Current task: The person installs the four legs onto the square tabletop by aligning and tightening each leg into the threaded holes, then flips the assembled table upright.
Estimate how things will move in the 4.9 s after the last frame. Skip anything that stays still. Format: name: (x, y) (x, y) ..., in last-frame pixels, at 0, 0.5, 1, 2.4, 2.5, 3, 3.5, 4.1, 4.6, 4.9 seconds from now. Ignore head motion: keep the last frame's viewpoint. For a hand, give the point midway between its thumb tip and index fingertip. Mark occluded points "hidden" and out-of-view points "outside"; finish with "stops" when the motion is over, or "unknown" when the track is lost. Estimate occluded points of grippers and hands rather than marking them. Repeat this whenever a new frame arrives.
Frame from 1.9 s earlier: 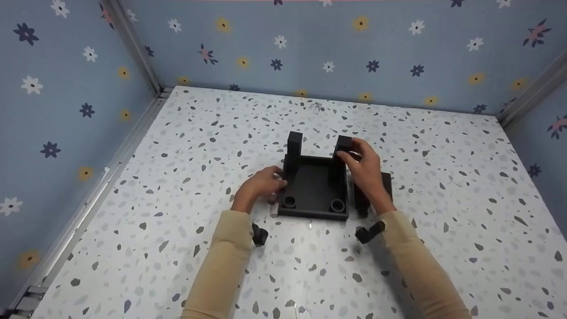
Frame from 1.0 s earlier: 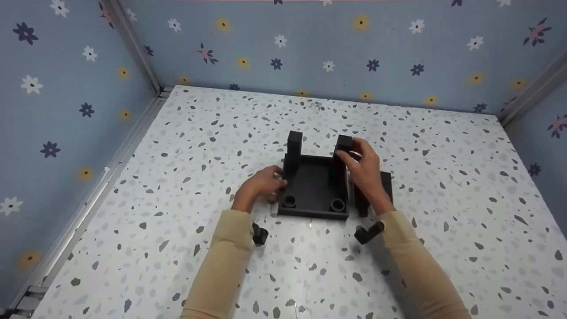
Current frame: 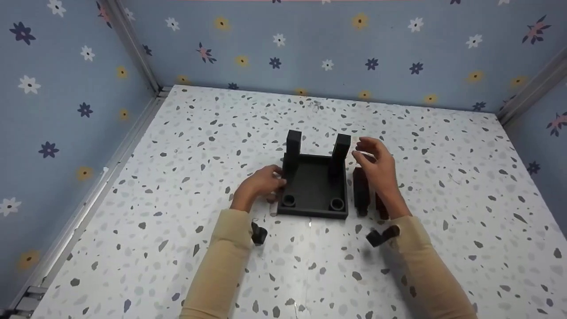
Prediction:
black square table leg: (383, 197) (383, 197) (383, 197) (383, 194) (383, 194) (385, 194) (389, 193) (390, 191) (391, 185) (390, 182)
right hand: (350, 142) (364, 145) (375, 150) (379, 167) (378, 168) (380, 170) (385, 168) (388, 164) (389, 159) (388, 156)

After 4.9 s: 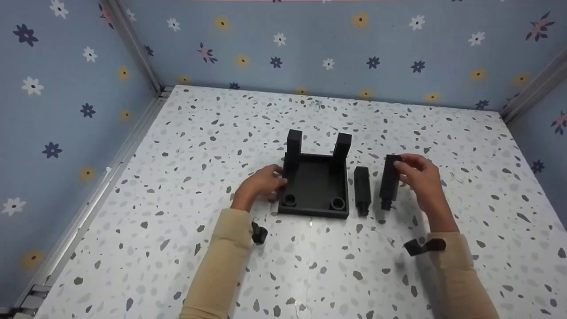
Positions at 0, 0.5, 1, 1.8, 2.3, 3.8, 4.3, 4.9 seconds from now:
black square table leg: (390, 181) (386, 176) (375, 171) (355, 170) (339, 171) (299, 179) (293, 181) (289, 183)
right hand: (389, 155) (387, 150) (378, 145) (358, 145) (340, 149) (301, 163) (294, 164) (287, 170)

